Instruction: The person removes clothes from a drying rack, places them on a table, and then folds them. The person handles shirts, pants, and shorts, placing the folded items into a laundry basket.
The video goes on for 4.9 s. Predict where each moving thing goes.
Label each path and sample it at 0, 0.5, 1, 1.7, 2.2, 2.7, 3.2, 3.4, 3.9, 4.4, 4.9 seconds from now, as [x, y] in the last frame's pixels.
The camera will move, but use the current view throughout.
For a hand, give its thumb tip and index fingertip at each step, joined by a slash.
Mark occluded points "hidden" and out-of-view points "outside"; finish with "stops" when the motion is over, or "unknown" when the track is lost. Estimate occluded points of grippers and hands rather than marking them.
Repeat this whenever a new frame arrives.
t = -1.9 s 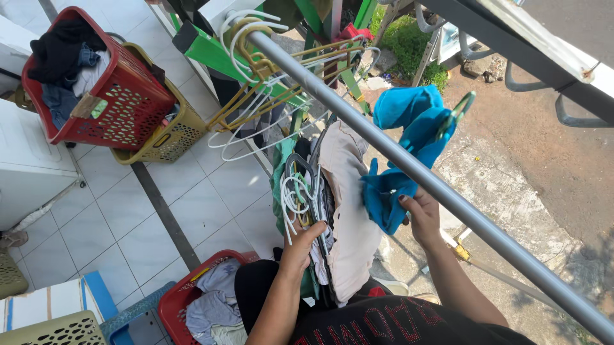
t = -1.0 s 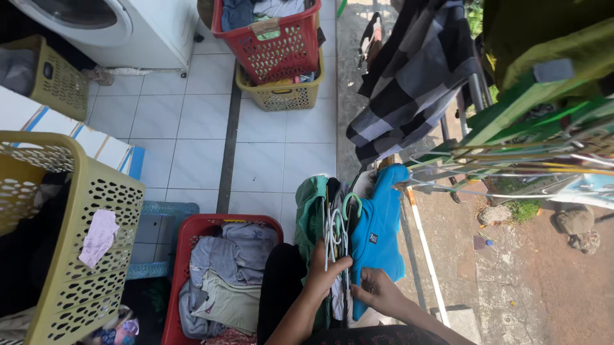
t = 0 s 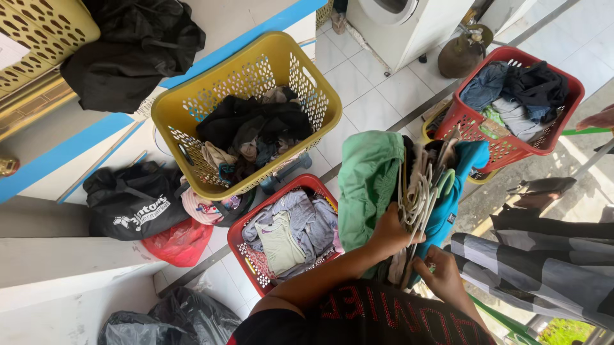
bundle of clothes on hangers: [395, 196] [411, 173] [437, 141] [418, 65] outside outside outside [245, 5] outside stops
turquoise shirt: [451, 196] [462, 168] [491, 134] [459, 47] outside outside outside outside outside outside outside
green plastic hanger: [444, 184] [452, 144] [463, 115] [445, 28] outside outside outside outside outside outside outside
peach shirt: hidden hidden hidden hidden hidden outside outside [267, 1] outside stops
left hand: [423, 236]/[408, 212] [448, 194]/[431, 175] [468, 163]/[449, 148] [455, 64]/[430, 61] outside outside outside outside/[195, 3] outside outside/[224, 0] outside
right hand: [416, 260]/[427, 266] [441, 221]/[454, 224] [467, 188]/[479, 189] [455, 96]/[462, 95] [436, 23]/[438, 23] outside outside [253, 5]/[245, 3] outside outside outside

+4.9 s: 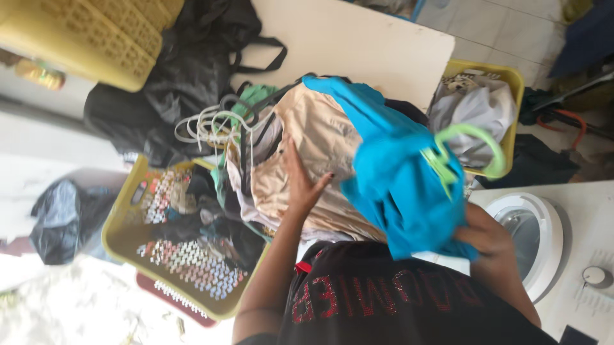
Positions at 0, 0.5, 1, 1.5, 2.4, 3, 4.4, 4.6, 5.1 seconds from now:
turquoise shirt: [403, 177] [434, 229] [333, 257] [210, 292] [228, 257] [239, 243] [159, 269] [191, 256] [230, 246]
green plastic hanger: [446, 163] [506, 202] [409, 245] [226, 336] [223, 285] [224, 312] [348, 206] [353, 207] [333, 234]
peach shirt: [317, 158] [317, 158] [317, 158] [317, 158] [317, 158] [317, 158] [317, 158] [317, 158] [327, 171]
left hand: [329, 175]/[288, 143] [350, 247]/[353, 232] outside/[225, 308] outside/[97, 335] [163, 273]/[140, 252] [150, 248]/[154, 241] outside [90, 261]/[80, 249] [260, 203]/[248, 190]
right hand: [449, 234]/[428, 209] [512, 253]/[494, 204] [376, 261]/[376, 248] outside/[213, 328] [223, 294]/[222, 283] [223, 327]/[211, 312] [404, 207]/[391, 197] [414, 233]/[397, 215] [367, 224]/[350, 212]

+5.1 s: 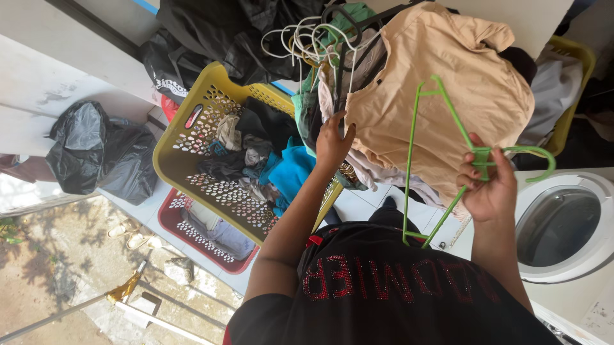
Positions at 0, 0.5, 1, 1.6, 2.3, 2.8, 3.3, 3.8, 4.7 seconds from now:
green plastic hanger: [451, 163] [502, 110] [562, 92] [540, 147] [515, 131] [501, 128] [515, 184] [526, 155] [558, 128]
peach shirt: [436, 101] [462, 108] [495, 105] [448, 140] [206, 193] [264, 175] stops
white wire hanger: [355, 58] [448, 71] [562, 88] [558, 162] [490, 144] [483, 125] [499, 178] [502, 145] [529, 130]
black plastic hanger: [345, 58] [345, 58] [345, 58] [345, 58] [345, 58] [345, 58] [367, 53] [369, 54] [391, 38]
black shorts: hidden [460, 83] [460, 83] [460, 83] [460, 83] [460, 83] [460, 83] [460, 83] [467, 96]
left hand: [354, 128]/[343, 112] [422, 143]/[411, 139] [429, 155]/[436, 141] [356, 135]/[363, 128] [108, 203]/[96, 202] [324, 146]/[316, 134] [345, 110]/[327, 105] [346, 118]/[331, 111] [353, 84]/[346, 82]
right hand: [505, 151]/[479, 140] [507, 111]/[499, 99] [600, 57]/[580, 45] [551, 154]/[534, 143] [557, 148]/[539, 141] [506, 129]/[501, 115] [520, 186]/[519, 171] [529, 155]/[529, 143] [558, 132]/[560, 124]

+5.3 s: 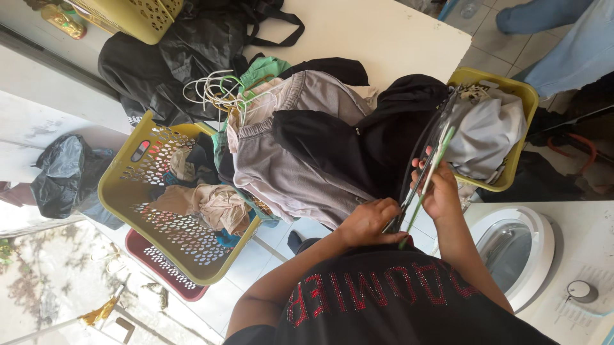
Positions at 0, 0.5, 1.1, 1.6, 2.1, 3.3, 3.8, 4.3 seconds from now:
green plastic hanger: [432, 172] [433, 188] [419, 208] [421, 198] [414, 205] [396, 196] [455, 168] [486, 173]
white wire hanger: [429, 168] [424, 178] [414, 198] [410, 189] [403, 197] hidden [467, 159] [492, 163]
black plastic hanger: [427, 153] [438, 182] [418, 197] [425, 192] [407, 191] [391, 191] [464, 162] [494, 180]
black shorts: [369, 139] [365, 143] [367, 142] [361, 148] [357, 148] [362, 149] [362, 150] [370, 148]
left hand: [403, 231]/[398, 211] [367, 161]/[348, 136] [353, 137]/[355, 124] [361, 157]/[359, 140] [356, 157]/[352, 141] [351, 155]/[344, 150] [368, 177]/[365, 162] [366, 173]/[356, 144]
right hand: [425, 162]/[428, 146] [450, 234]/[427, 209] [437, 241]/[422, 222] [437, 230]/[421, 215] [415, 224]/[408, 217] [399, 223]/[391, 217] [450, 193]/[439, 182] [472, 195]/[469, 183]

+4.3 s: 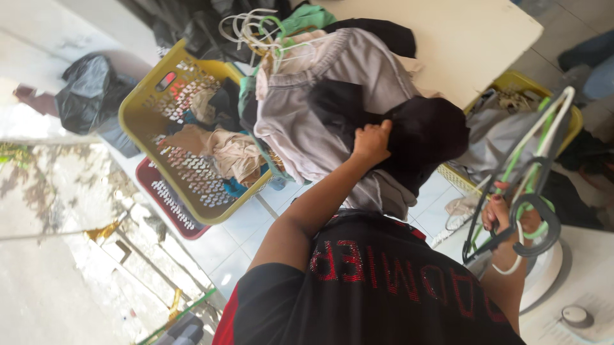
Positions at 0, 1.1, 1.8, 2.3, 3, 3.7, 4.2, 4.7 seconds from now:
green plastic hanger: [518, 177] [399, 129] [350, 174] [356, 190] [344, 158] [396, 195] [445, 215] [509, 211]
white wire hanger: [528, 168] [391, 130] [345, 163] [353, 175] [344, 143] [436, 161] [457, 183] [530, 187]
black plastic hanger: [523, 187] [404, 115] [352, 174] [356, 180] [351, 145] [417, 168] [468, 199] [533, 204]
black shorts: [398, 129] [175, 130] [216, 124] stops
gray shorts: [321, 115] [321, 115] [334, 104] [344, 107] [345, 118] [369, 147] [360, 149] [391, 151]
left hand: [388, 153]/[385, 121] [100, 110]/[80, 100] [278, 109]/[269, 91] [282, 118]/[278, 106] [297, 168]/[295, 156] [282, 171]/[284, 168] [265, 137]/[265, 136] [364, 152]/[366, 128]
right hand: [496, 196]/[496, 184] [385, 143]/[388, 131] [342, 183]/[340, 168] [354, 193]/[349, 181] [325, 179]/[338, 161] [402, 184]/[412, 166] [462, 244]/[454, 223] [519, 248]/[512, 230]

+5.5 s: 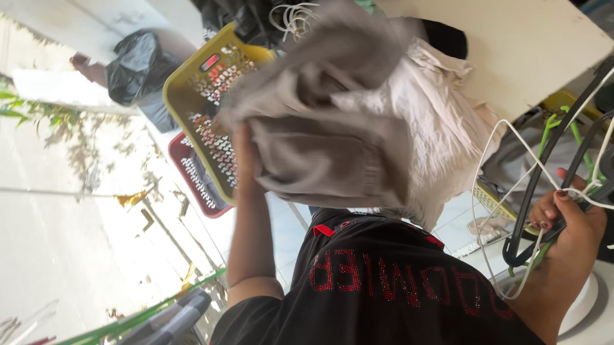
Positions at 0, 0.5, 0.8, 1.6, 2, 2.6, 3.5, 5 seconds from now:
green plastic hanger: [556, 172] [506, 164] [485, 175] [401, 131] [421, 139] [505, 173] [488, 184] [547, 256]
white wire hanger: [534, 155] [511, 125] [504, 140] hidden hidden hidden hidden hidden
black plastic hanger: [566, 168] [512, 135] [505, 149] [420, 94] [459, 100] [536, 137] [515, 163] [538, 256]
gray shorts: [321, 120] [214, 130] [227, 133] stops
pale pink T-shirt: [432, 125] [432, 125] [381, 118] [415, 120] [402, 116] [452, 129] [443, 145] [452, 152]
left hand: [253, 126]/[252, 112] [244, 131]/[229, 125] [321, 106]/[305, 91] [361, 162]/[364, 147] [353, 169]/[341, 161] [326, 174]/[323, 166] [331, 182]/[336, 177] [384, 157]/[377, 153]
right hand: [556, 200]/[556, 186] [500, 178]/[496, 162] [493, 194]/[485, 173] [379, 127]/[402, 104] [430, 112]/[449, 93] [548, 131]/[543, 129] [523, 157]/[522, 153] [529, 255]/[527, 241]

